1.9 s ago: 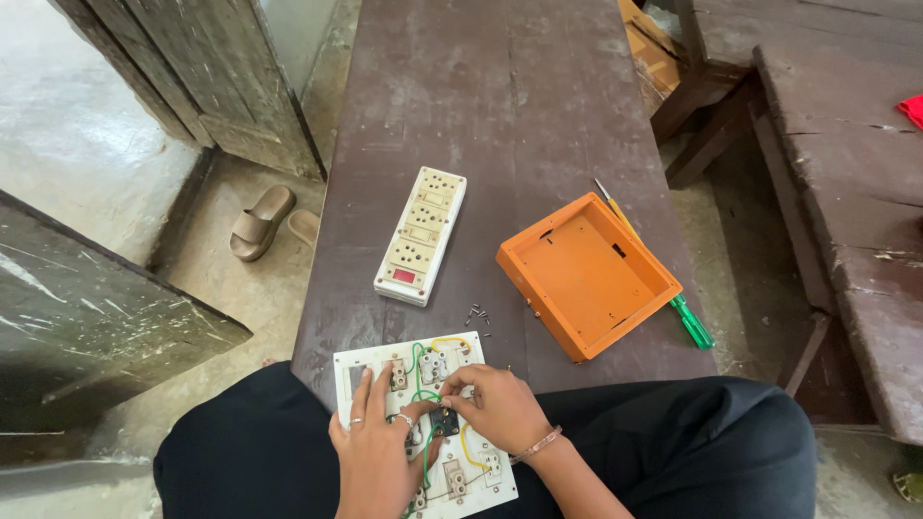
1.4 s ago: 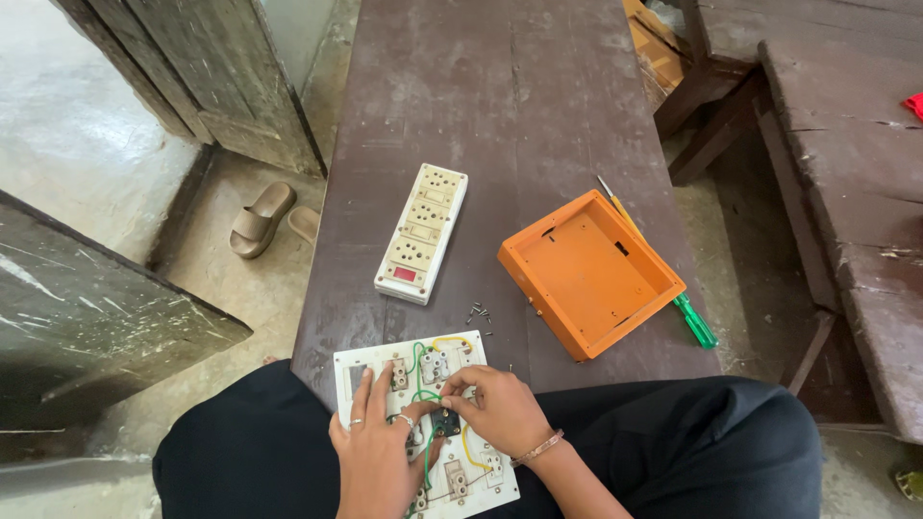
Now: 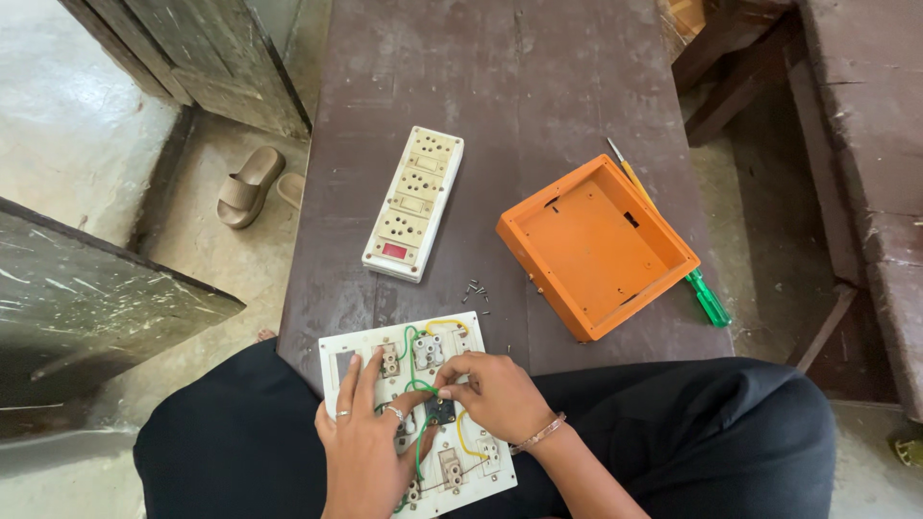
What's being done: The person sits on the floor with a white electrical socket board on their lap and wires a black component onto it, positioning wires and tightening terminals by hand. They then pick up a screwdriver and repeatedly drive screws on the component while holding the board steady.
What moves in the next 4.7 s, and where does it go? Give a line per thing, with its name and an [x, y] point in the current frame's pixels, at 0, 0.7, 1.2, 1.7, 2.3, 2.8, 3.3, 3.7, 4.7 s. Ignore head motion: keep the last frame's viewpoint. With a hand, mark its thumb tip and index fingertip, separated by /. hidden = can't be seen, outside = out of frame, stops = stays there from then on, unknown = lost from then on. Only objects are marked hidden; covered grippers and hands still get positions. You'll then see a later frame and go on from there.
right hand: [444, 396]/[443, 387] [449, 385]/[441, 382] [446, 394]/[440, 387] [446, 408]/[444, 392] [441, 406]/[444, 391] [442, 404]/[445, 391] [440, 399]/[443, 385] [440, 401]/[439, 363] [523, 335]/[526, 325]

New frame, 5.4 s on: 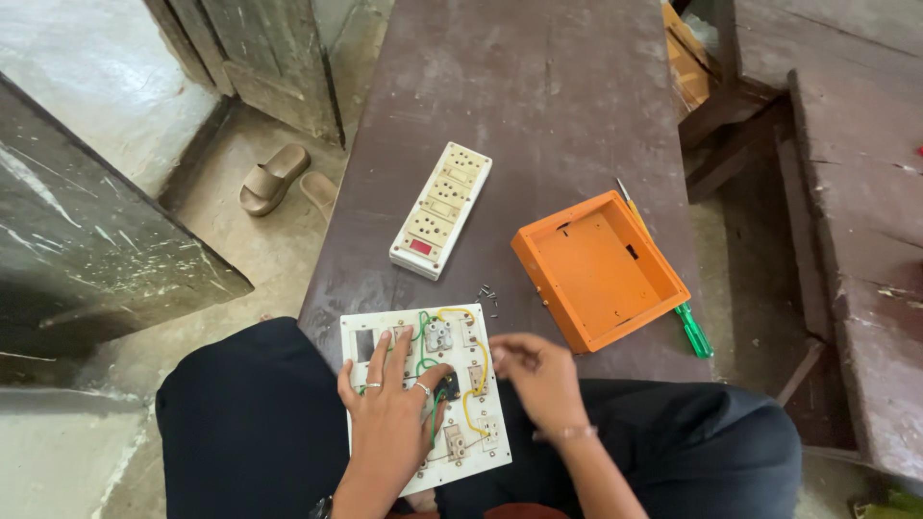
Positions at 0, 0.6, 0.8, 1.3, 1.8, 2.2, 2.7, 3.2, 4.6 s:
right hand: [499, 356]/[494, 346] [461, 382]/[462, 369] [459, 383]/[461, 364] [456, 379]/[460, 364] [452, 379]/[462, 377] [459, 382]/[468, 370] [450, 383]/[463, 384] [455, 384]/[459, 372] [459, 389]/[464, 371]

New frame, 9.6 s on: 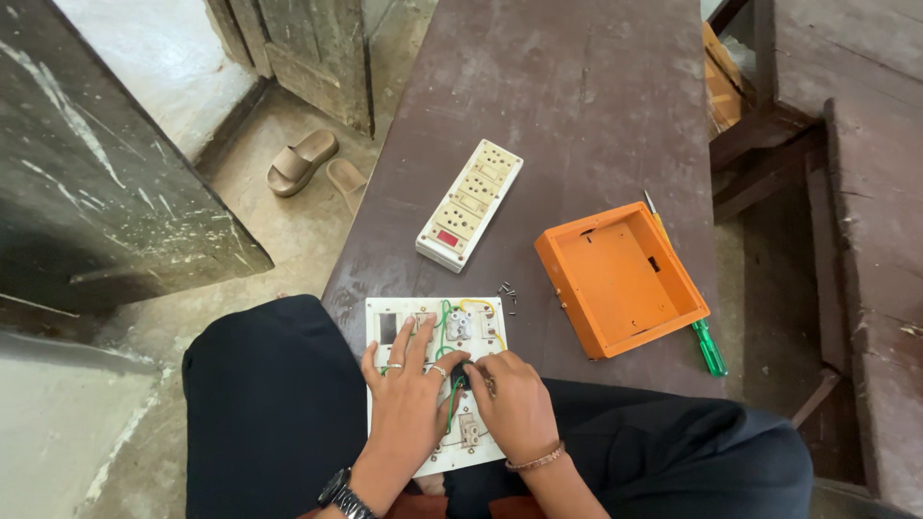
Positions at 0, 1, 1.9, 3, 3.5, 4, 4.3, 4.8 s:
white electrical socket board: [441, 386] [439, 383] [433, 390] hidden hidden [429, 344] [441, 387] [445, 403]
yellow screwdriver with green handle: [687, 288] [687, 288] [674, 291] [593, 266] stops
right hand: [469, 372]/[478, 373] [471, 373]/[478, 368] [686, 352]/[719, 330] [677, 256]/[692, 245] unknown

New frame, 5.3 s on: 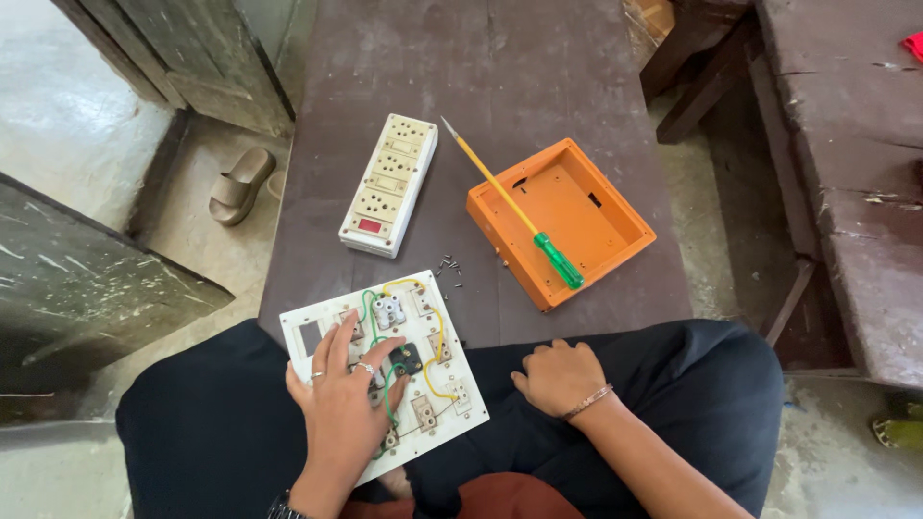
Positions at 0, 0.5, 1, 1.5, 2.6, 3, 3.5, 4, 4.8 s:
white electrical socket board: [384, 375] [383, 375] [388, 374] [394, 372] [390, 360] [394, 358] [390, 364] stops
right hand: [516, 377]/[537, 376] [516, 376]/[536, 376] [515, 339]/[536, 350] [515, 332]/[535, 339] [507, 346]/[528, 353] [511, 342]/[531, 349] [638, 277]/[588, 267] [633, 255]/[591, 251] [546, 246]/[553, 225]

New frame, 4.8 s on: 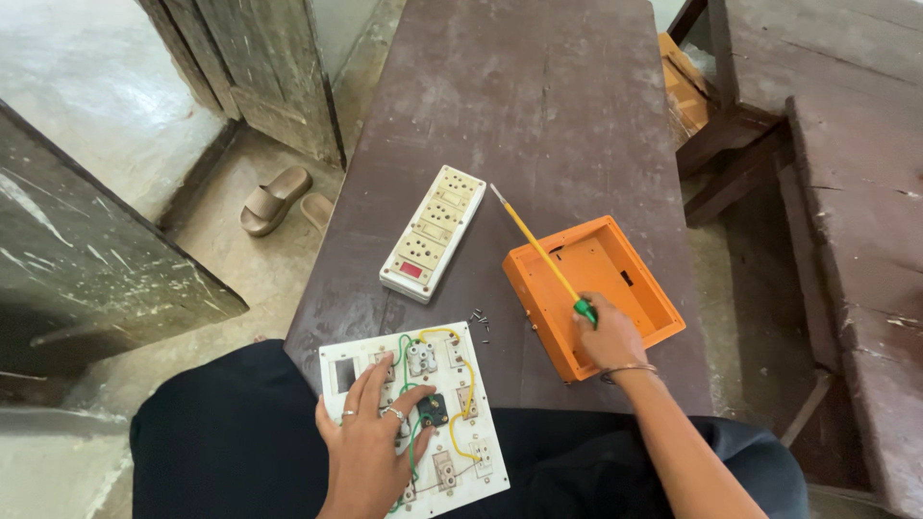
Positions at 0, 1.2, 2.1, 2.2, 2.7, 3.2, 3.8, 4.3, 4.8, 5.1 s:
yellow screwdriver with green handle: [552, 268] [644, 466] [632, 450] [632, 447] [634, 444] [631, 444] [631, 448] [629, 447] [591, 420] [575, 413]
right hand: [575, 317]/[584, 296] outside/[728, 484] [767, 492]/[715, 452] [771, 498]/[717, 454] [772, 504]/[715, 452] [763, 505]/[711, 451] [760, 512]/[711, 456] [746, 512]/[700, 452] [693, 467]/[654, 398] [699, 447]/[666, 393]

